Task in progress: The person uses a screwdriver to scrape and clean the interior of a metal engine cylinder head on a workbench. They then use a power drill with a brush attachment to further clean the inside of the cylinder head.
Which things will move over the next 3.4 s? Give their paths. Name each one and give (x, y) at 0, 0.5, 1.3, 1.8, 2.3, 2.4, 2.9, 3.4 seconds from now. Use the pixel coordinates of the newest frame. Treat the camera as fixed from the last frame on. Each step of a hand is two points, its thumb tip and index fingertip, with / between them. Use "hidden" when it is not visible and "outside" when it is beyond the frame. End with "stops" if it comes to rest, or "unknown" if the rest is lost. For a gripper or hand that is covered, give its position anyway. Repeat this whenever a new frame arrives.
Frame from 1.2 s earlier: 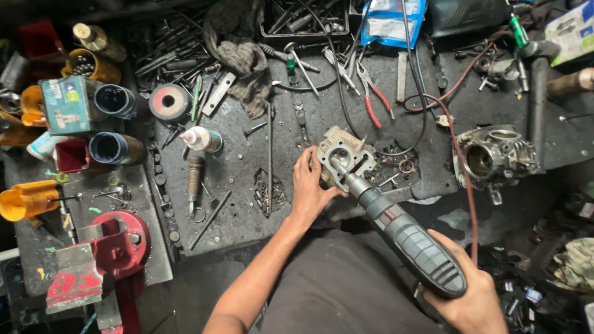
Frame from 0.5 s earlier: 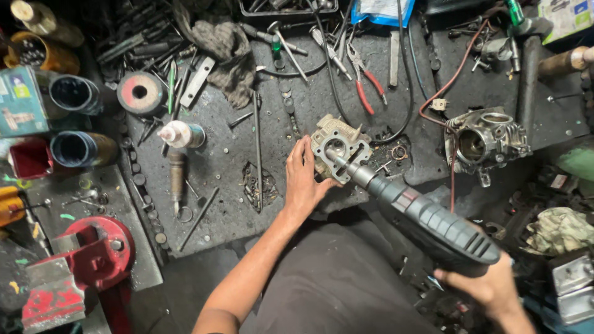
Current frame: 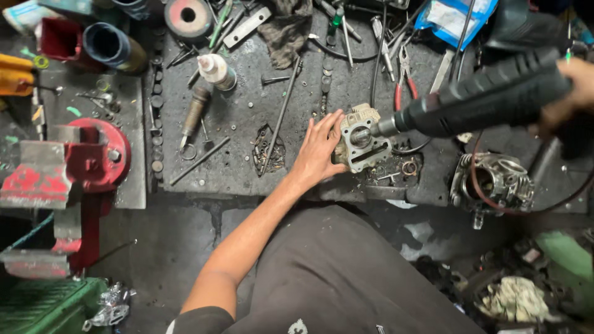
dark grey corded power drill: (483, 96) (388, 107) (437, 212) (475, 104) (396, 99) (366, 97) (422, 220) (424, 231)
small metal cylinder head: (363, 139) (365, 144) (365, 136) (366, 134) (371, 141) (373, 148) (374, 138) (376, 137)
left hand: (347, 171)/(341, 116) (352, 166)/(336, 124) (354, 173)/(343, 121) (352, 162)/(343, 112) (355, 164)/(346, 122) (353, 165)/(350, 128) (353, 169)/(352, 118) (354, 163)/(355, 117)
right hand: (531, 140)/(505, 113) (441, 140)/(461, 96) (479, 261)/(464, 189) (529, 146)/(522, 125) unknown

